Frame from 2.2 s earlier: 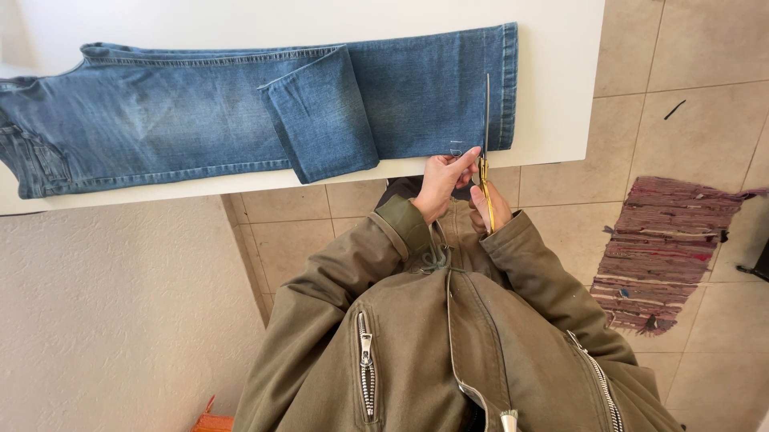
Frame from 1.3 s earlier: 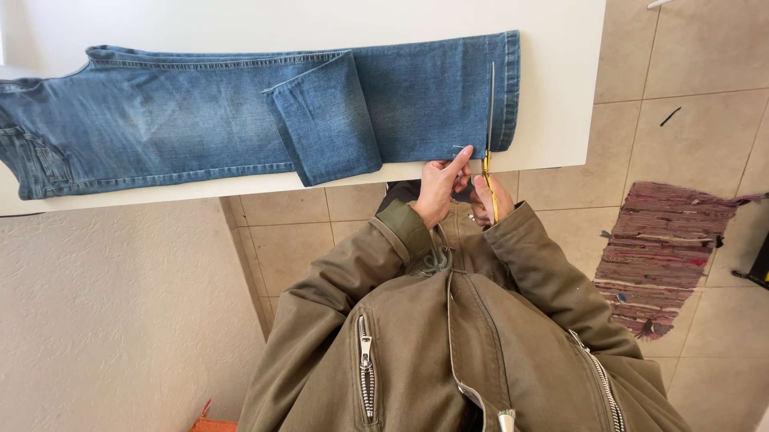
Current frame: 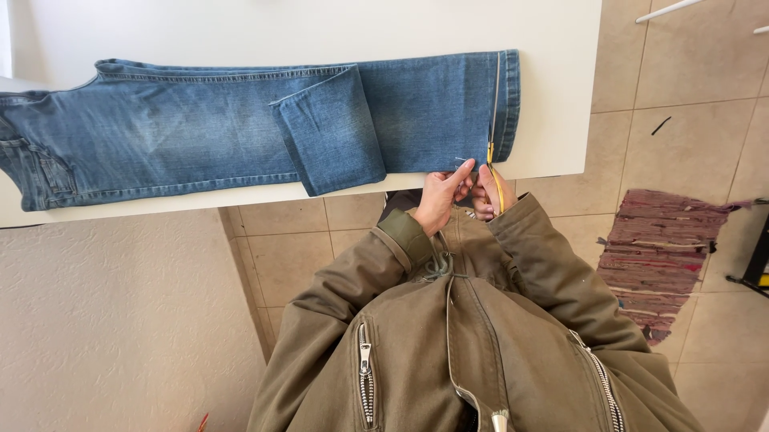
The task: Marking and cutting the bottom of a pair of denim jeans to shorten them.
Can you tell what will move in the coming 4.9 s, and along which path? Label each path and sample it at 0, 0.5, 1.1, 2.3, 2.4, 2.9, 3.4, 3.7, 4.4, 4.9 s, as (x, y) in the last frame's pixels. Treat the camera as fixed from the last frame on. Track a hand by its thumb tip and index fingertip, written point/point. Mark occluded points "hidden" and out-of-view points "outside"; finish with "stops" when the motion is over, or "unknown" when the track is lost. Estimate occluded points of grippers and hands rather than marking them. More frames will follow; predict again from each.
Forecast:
blue denim jeans: (266, 132) (263, 132) (266, 128) (270, 120) (264, 121) (235, 96) (235, 84) stops
gold-handled scissors: (490, 150) (490, 153) (489, 144) (487, 137) (485, 137) (477, 127) (478, 129) (479, 113) (480, 111) (481, 107)
left hand: (468, 162)/(468, 179) (468, 162)/(468, 178) (467, 161)/(466, 178) (473, 54)/(468, 39) (474, 54)/(468, 40) (475, 62)/(463, 64) (477, 57)/(472, 59) stops
right hand: (486, 166)/(473, 184) (484, 170)/(474, 185) (481, 161)/(474, 180) (478, 161)/(479, 179) (478, 165)/(478, 179) (467, 154)/(466, 162) (466, 159)/(466, 167) (468, 142)/(470, 151) (469, 138)/(473, 151) (470, 134)/(476, 146)

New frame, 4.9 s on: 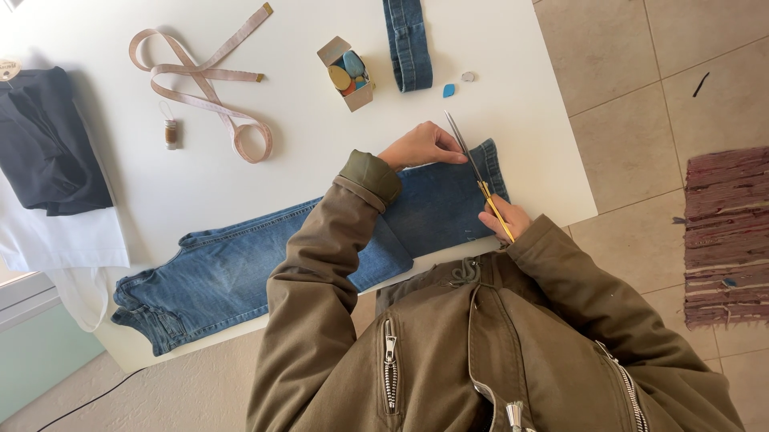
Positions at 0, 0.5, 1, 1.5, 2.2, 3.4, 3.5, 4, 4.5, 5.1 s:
blue denim jeans: (281, 248) (284, 250) (283, 249) (283, 251) (255, 267) stops
gold-handled scissors: (483, 187) (483, 188) (482, 183) (482, 185) (594, 183) (542, 95) (521, 48) outside hidden hidden
denim hem strip: hidden hidden hidden (490, 166) (499, 166) outside outside hidden hidden hidden
left hand: (462, 160)/(461, 157) (463, 163)/(461, 160) (463, 165)/(462, 161) (463, 164)/(461, 160) (489, 141)/(487, 127) (438, 59)/(435, 11) (454, 130)/(464, 87) (456, 284)/(460, 241) (465, 283)/(467, 251) (516, 282)/(542, 260)
right hand: (480, 216)/(490, 219) (477, 216)/(493, 224) (478, 212)/(491, 217) (476, 214)/(493, 221) (568, 211)/(574, 216) (542, 141)/(557, 100) (531, 99)/(539, 53) outside (459, 123)/(438, 85) (484, 171)/(479, 146)

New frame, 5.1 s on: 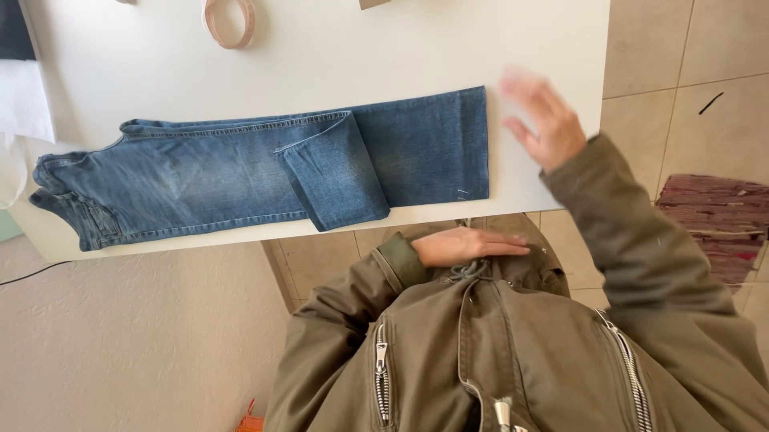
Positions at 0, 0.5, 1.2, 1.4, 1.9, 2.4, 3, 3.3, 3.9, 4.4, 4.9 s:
left hand: (493, 253)/(528, 236) (455, 216)/(455, 202) (433, 190)/(441, 171) (396, 169)/(387, 164) (376, 166)/(375, 149) (408, 205)/(410, 172) (471, 144)/(489, 142) (483, 145)/(477, 145) (477, 155)/(476, 156) (478, 155)/(475, 153) (473, 161)/(466, 159)
right hand: (496, 124)/(501, 91) (466, 194)/(472, 188) (501, 192)/(502, 182) (476, 186)/(478, 176) (439, 169)/(437, 166) (483, 158)/(476, 155) (476, 193)/(492, 185) (476, 192)/(491, 183) (476, 178)/(488, 177) (478, 179)/(489, 177) (476, 184)/(482, 180)

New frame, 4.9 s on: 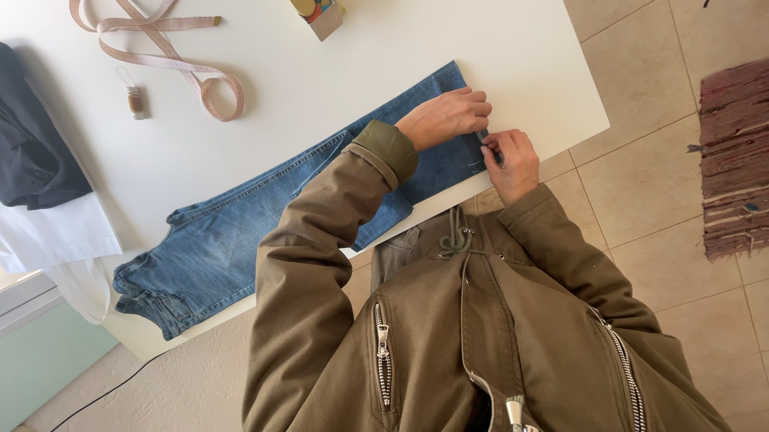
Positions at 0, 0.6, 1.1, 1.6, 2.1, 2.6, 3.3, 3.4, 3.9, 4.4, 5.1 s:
left hand: (474, 127)/(467, 128) (478, 122)/(471, 122) (474, 118)/(468, 122) (461, 136)/(466, 131) (453, 140)/(454, 137) (448, 141)/(453, 135) (439, 137)/(454, 139) stops
right hand: (486, 149)/(490, 141) (484, 146)/(490, 141) (485, 150)/(492, 146) (482, 153)/(482, 151) (478, 167)/(474, 165) (471, 168)/(471, 168) (475, 171)/(467, 163) (477, 170)/(468, 162) (500, 166)/(487, 156) (487, 182)/(473, 161) (487, 183)/(473, 159)

